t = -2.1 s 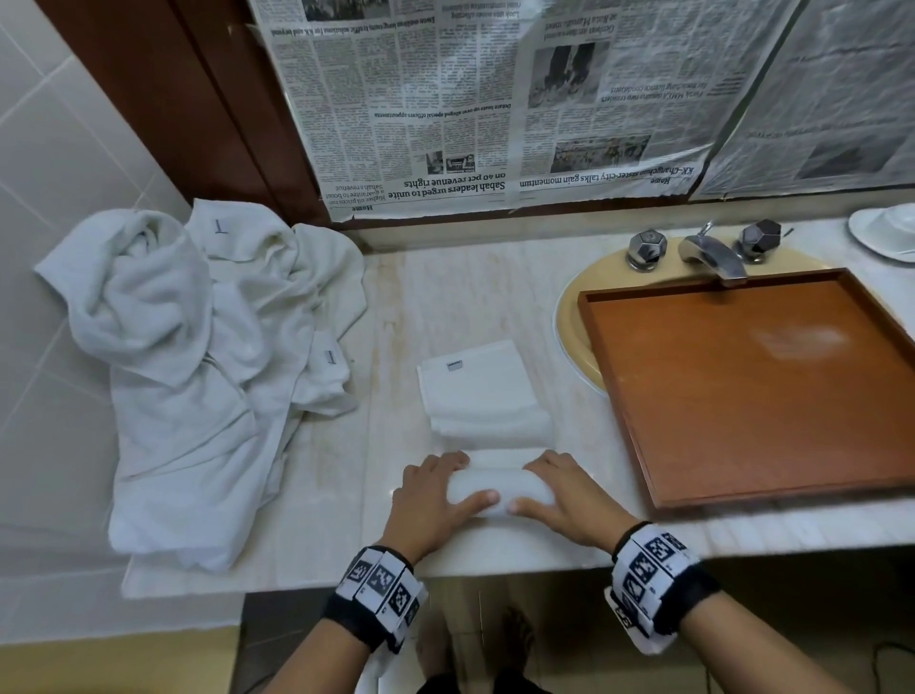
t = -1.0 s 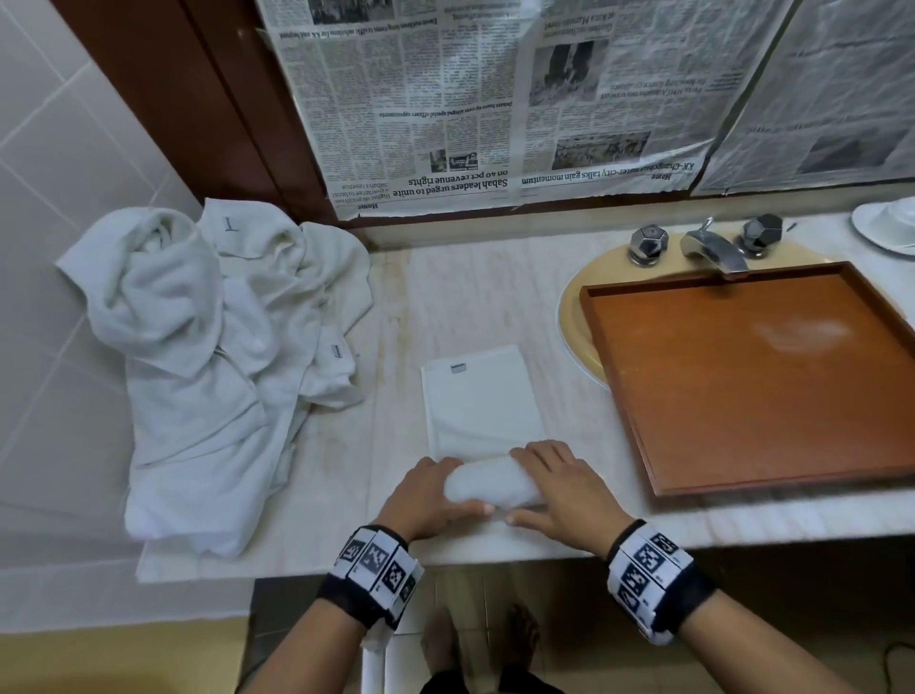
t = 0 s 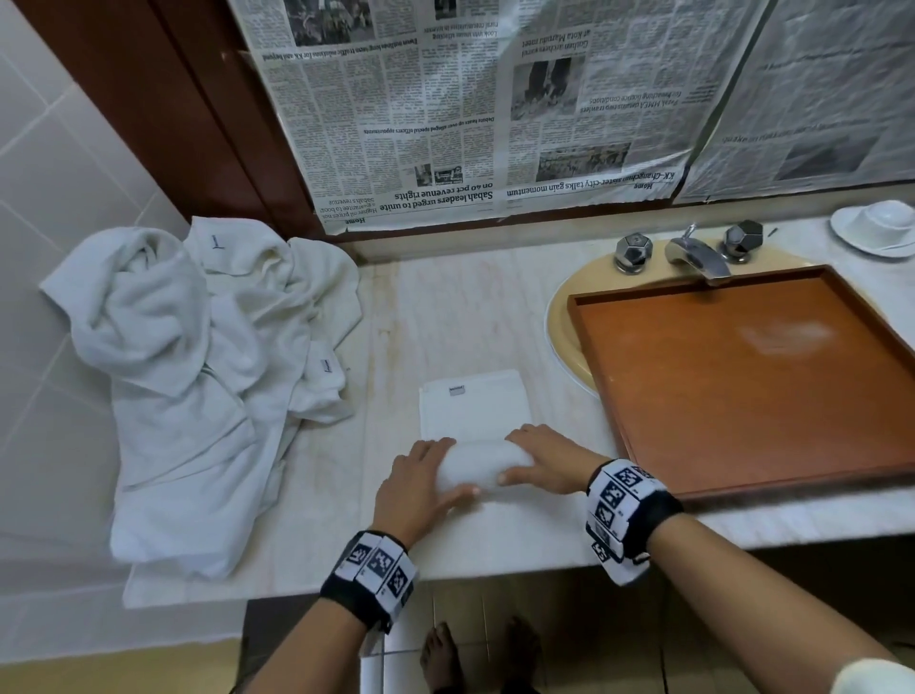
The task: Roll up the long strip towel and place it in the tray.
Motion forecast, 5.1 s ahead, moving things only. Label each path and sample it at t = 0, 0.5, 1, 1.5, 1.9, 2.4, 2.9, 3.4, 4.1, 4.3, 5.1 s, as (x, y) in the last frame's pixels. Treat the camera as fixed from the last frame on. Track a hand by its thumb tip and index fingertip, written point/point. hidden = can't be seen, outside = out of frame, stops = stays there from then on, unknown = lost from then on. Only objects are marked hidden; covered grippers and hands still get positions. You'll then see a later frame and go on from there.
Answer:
white hand towel: (478, 444) (478, 449) (478, 446) (484, 464) (480, 458) (517, 461) (657, 423) (652, 428) stops
left hand: (481, 487)/(452, 440) (480, 491)/(451, 439) (479, 458)/(464, 422) (480, 478)/(468, 443) (477, 457)/(461, 433) (498, 461)/(495, 432) (670, 404)/(659, 380) (686, 403)/(674, 385) (685, 398)/(672, 376) (676, 387)/(675, 359) (671, 384)/(664, 356)
right hand: (498, 479)/(505, 456) (496, 490)/(505, 450) (501, 486)/(505, 426) (510, 491)/(514, 444) (499, 466)/(511, 430) (527, 480)/(543, 448) (677, 431)/(682, 418) (671, 435)/(694, 429) (665, 440)/(683, 445) (669, 438)/(688, 439) (680, 432)/(682, 427)

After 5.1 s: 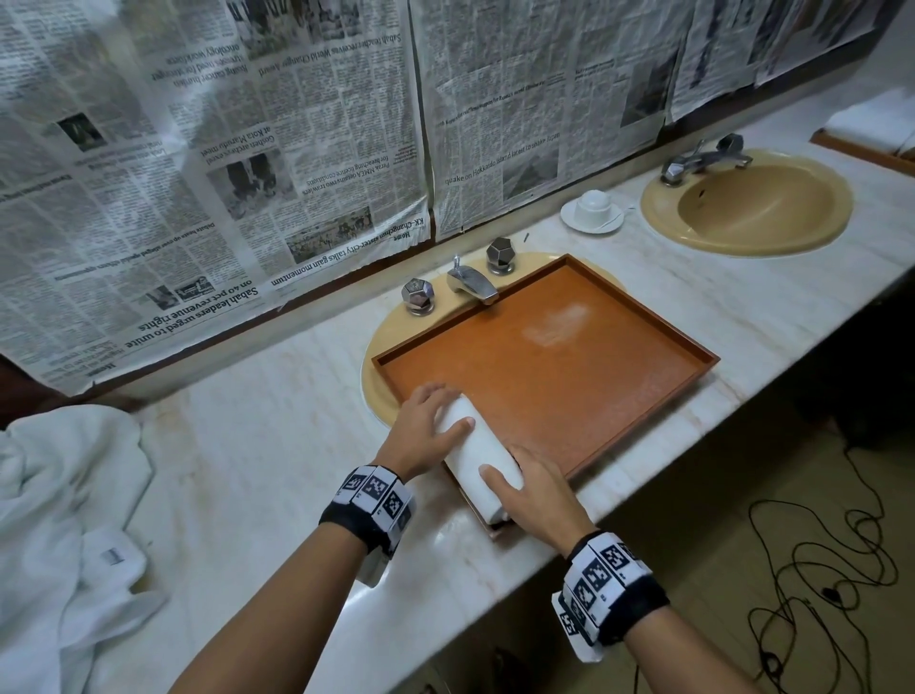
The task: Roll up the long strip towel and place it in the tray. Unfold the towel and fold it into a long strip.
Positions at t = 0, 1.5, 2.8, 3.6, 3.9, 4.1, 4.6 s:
white hand towel: outside outside outside outside outside (318, 683) outside
left hand: (470, 418)/(460, 391) outside outside outside outside (193, 688)/(194, 676) outside
right hand: (486, 464)/(495, 451) (1, 675)/(24, 589) outside (241, 547)/(266, 546) (347, 609)/(347, 582) (381, 635)/(371, 594) (360, 659)/(349, 654)

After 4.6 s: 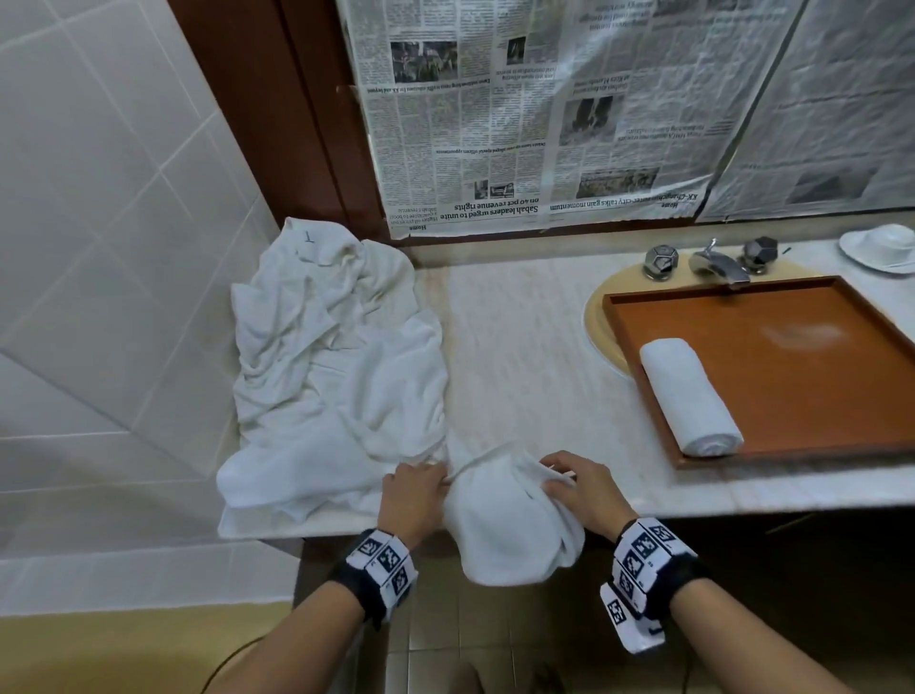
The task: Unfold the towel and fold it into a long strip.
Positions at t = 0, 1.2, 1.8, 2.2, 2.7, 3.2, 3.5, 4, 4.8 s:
white hand towel: (508, 515) (566, 561) (582, 553) (575, 520) (553, 479) (528, 408) (519, 366) (509, 355) (524, 392)
left hand: (441, 482)/(438, 484) (509, 538)/(502, 553) (445, 466)/(437, 482) (432, 402)/(428, 418) (414, 376)/(418, 380) (414, 278)/(415, 283) (423, 247)/(423, 252) (431, 264)/(428, 269) (428, 341)/(417, 323)
right hand: (548, 483)/(539, 477) (607, 508)/(608, 510) (646, 452)/(644, 455) (684, 410)/(703, 419) (671, 365)/(674, 372) (630, 266)/(632, 275) (599, 235)/(600, 240) (566, 254)/(564, 256) (464, 344)/(472, 318)

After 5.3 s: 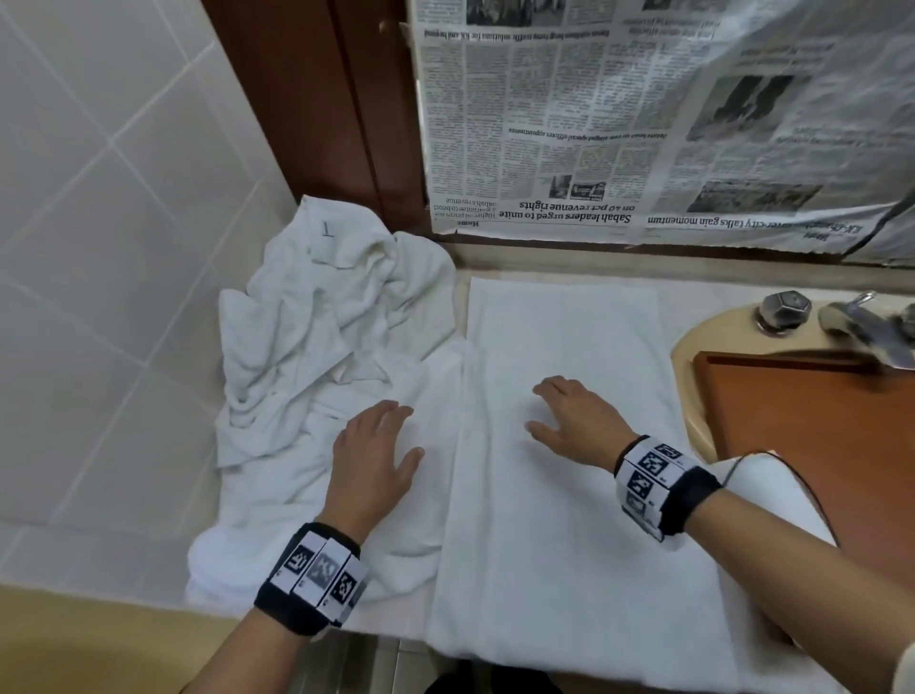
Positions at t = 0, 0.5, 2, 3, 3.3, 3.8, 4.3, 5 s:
white hand towel: (779, 498) (779, 498) (776, 510) (801, 526) stops
pile of white towels: (332, 393) (332, 393) (332, 393) (332, 393) (340, 403) (331, 375) (327, 368) (390, 298)
left hand: (418, 454)/(408, 416) (497, 447)/(495, 411) (774, 511)/(772, 463) (403, 504)/(385, 438) (354, 501)/(365, 449) (286, 435)/(288, 405) (280, 403)/(226, 352) (421, 451)/(391, 384)
right hand: (527, 420)/(535, 385) (617, 439)/(629, 404) (787, 567)/(834, 545) (448, 499)/(464, 427) (415, 468)/(425, 413) (376, 397)/(387, 390) (299, 376)/(303, 314) (451, 431)/(481, 353)

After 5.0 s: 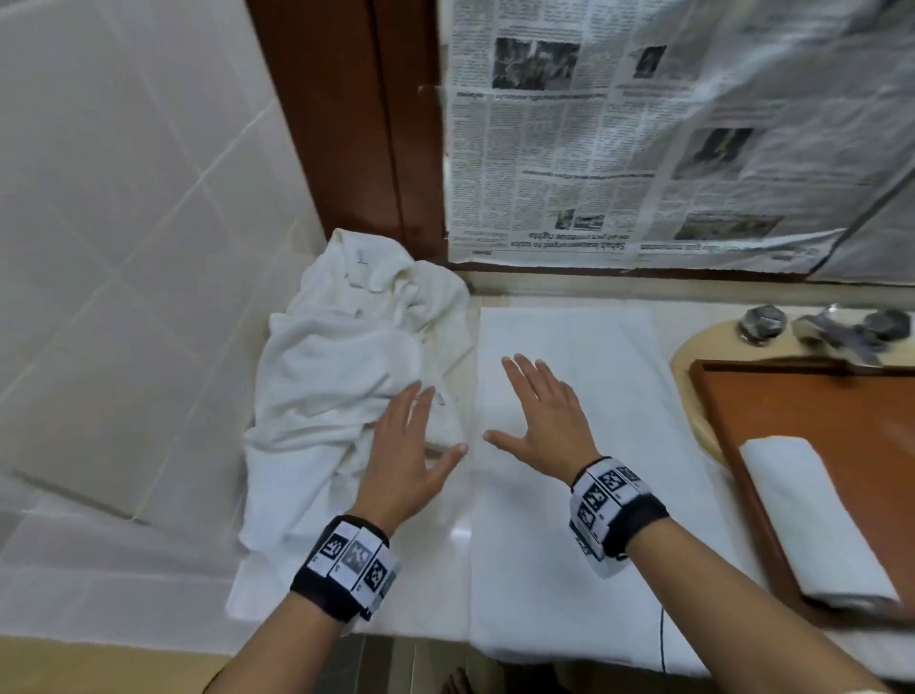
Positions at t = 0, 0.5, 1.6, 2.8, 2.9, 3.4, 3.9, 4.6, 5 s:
white hand towel: (579, 479) (579, 479) (579, 479) (574, 417) (577, 419) (584, 414) (588, 409) (586, 415) (552, 416)
left hand: (465, 446)/(431, 389) (555, 412)/(529, 377) (540, 359)/(527, 333) (638, 343)/(644, 347) (641, 344)/(647, 349) (646, 344)/(653, 352) (647, 338)/(651, 348) (649, 346)/(654, 344) (569, 314)/(573, 311)
right hand: (487, 431)/(510, 359) (617, 408)/(642, 365) (607, 350)/(627, 331) (646, 417)/(654, 399) (654, 406)/(659, 393) (672, 371)/(675, 372) (672, 374)/(674, 378) (676, 385)/(678, 392) (600, 351)/(606, 362)

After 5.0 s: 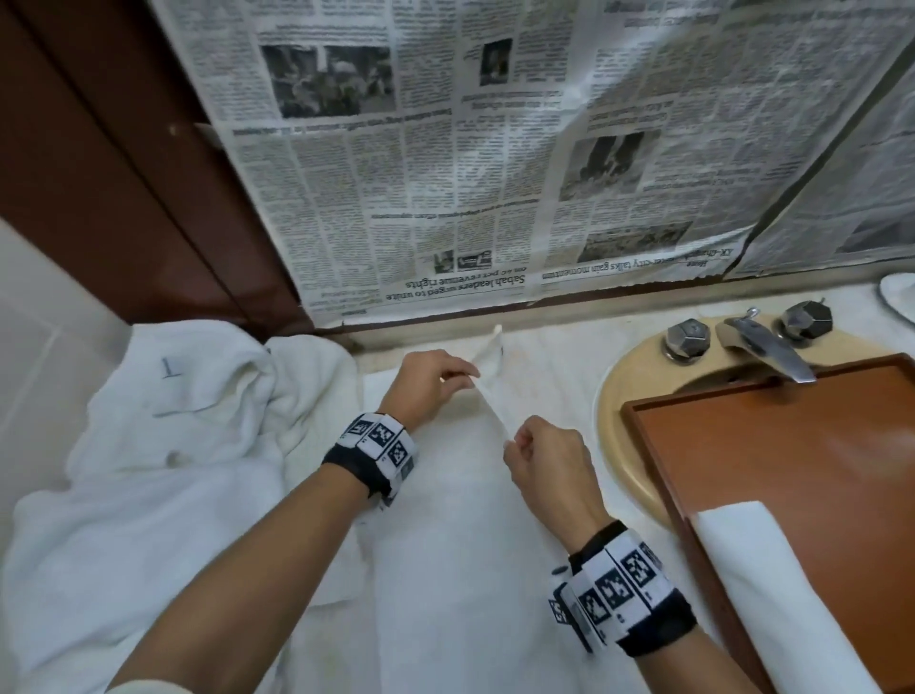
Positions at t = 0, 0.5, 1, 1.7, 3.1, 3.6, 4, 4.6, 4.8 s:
white hand towel: (465, 537) (420, 527) (426, 526) (488, 531) (488, 531) (488, 531) (500, 551) (475, 586) (467, 582)
left hand: (470, 381)/(475, 375) (356, 425)/(374, 423) (351, 429)/(363, 422) (431, 436)/(423, 413) (446, 484)/(440, 445) (440, 450)/(434, 423) (445, 488)/(455, 475) (411, 496)/(424, 495) (387, 497)/(406, 497)
right hand: (509, 440)/(519, 454) (380, 489)/(386, 496) (378, 492)/(386, 495) (476, 467)/(497, 416) (497, 503)/(501, 464) (503, 451)/(506, 416) (485, 553)/(490, 544) (426, 572)/(436, 573) (416, 615)/(413, 610)

